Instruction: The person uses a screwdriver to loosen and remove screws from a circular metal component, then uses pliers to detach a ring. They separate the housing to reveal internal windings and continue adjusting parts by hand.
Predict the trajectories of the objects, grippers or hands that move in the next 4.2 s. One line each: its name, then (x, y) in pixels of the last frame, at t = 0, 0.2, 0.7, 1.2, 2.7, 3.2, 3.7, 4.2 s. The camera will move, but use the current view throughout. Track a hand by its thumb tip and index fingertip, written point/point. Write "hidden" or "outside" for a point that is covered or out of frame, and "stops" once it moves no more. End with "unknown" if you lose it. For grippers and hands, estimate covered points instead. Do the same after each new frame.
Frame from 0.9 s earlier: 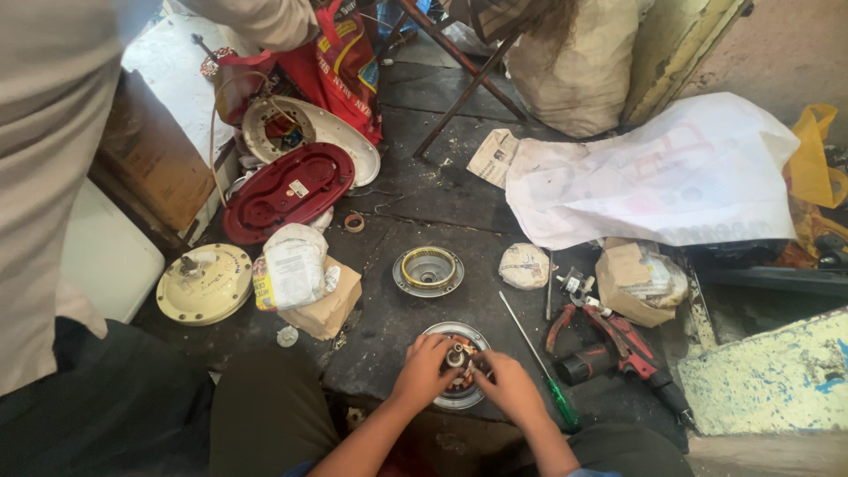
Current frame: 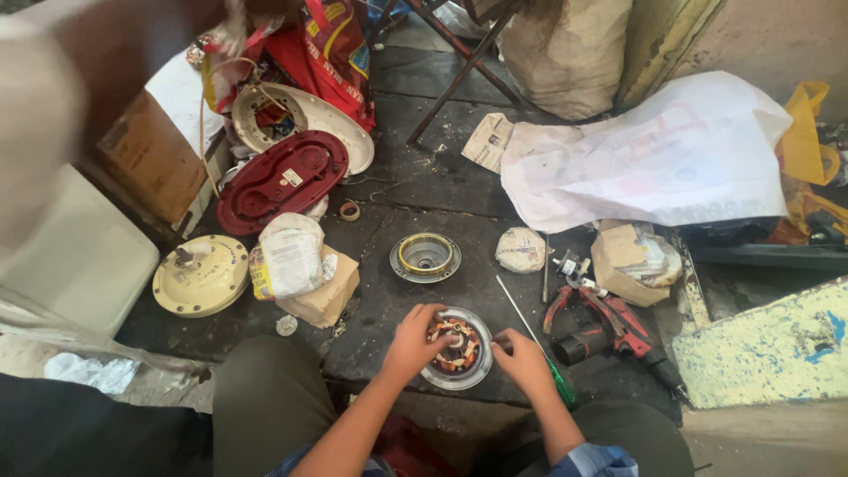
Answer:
round metal motor housing with copper windings: (454, 348) (451, 346) (447, 346) (453, 337) (436, 292) (441, 301) (454, 310) (448, 294)
wooden-handled ball-peen hammer: hidden (304, 69) (304, 69) (486, 404) (544, 379) (531, 413) (522, 400) (522, 414)
left hand: (456, 340)/(444, 310) (433, 299)/(421, 274) (334, 266)/(289, 227) (463, 391)/(483, 384) (468, 256)/(457, 249) (471, 277)/(465, 256) (494, 287)/(487, 273) (503, 288)/(494, 272)
right hand: (491, 343)/(494, 336) (463, 350)/(470, 312) (457, 342)/(458, 323) (506, 353)/(463, 364) (540, 427)/(570, 377) (532, 462)/(551, 410) (521, 442)/(539, 394) (536, 458)/(550, 407)

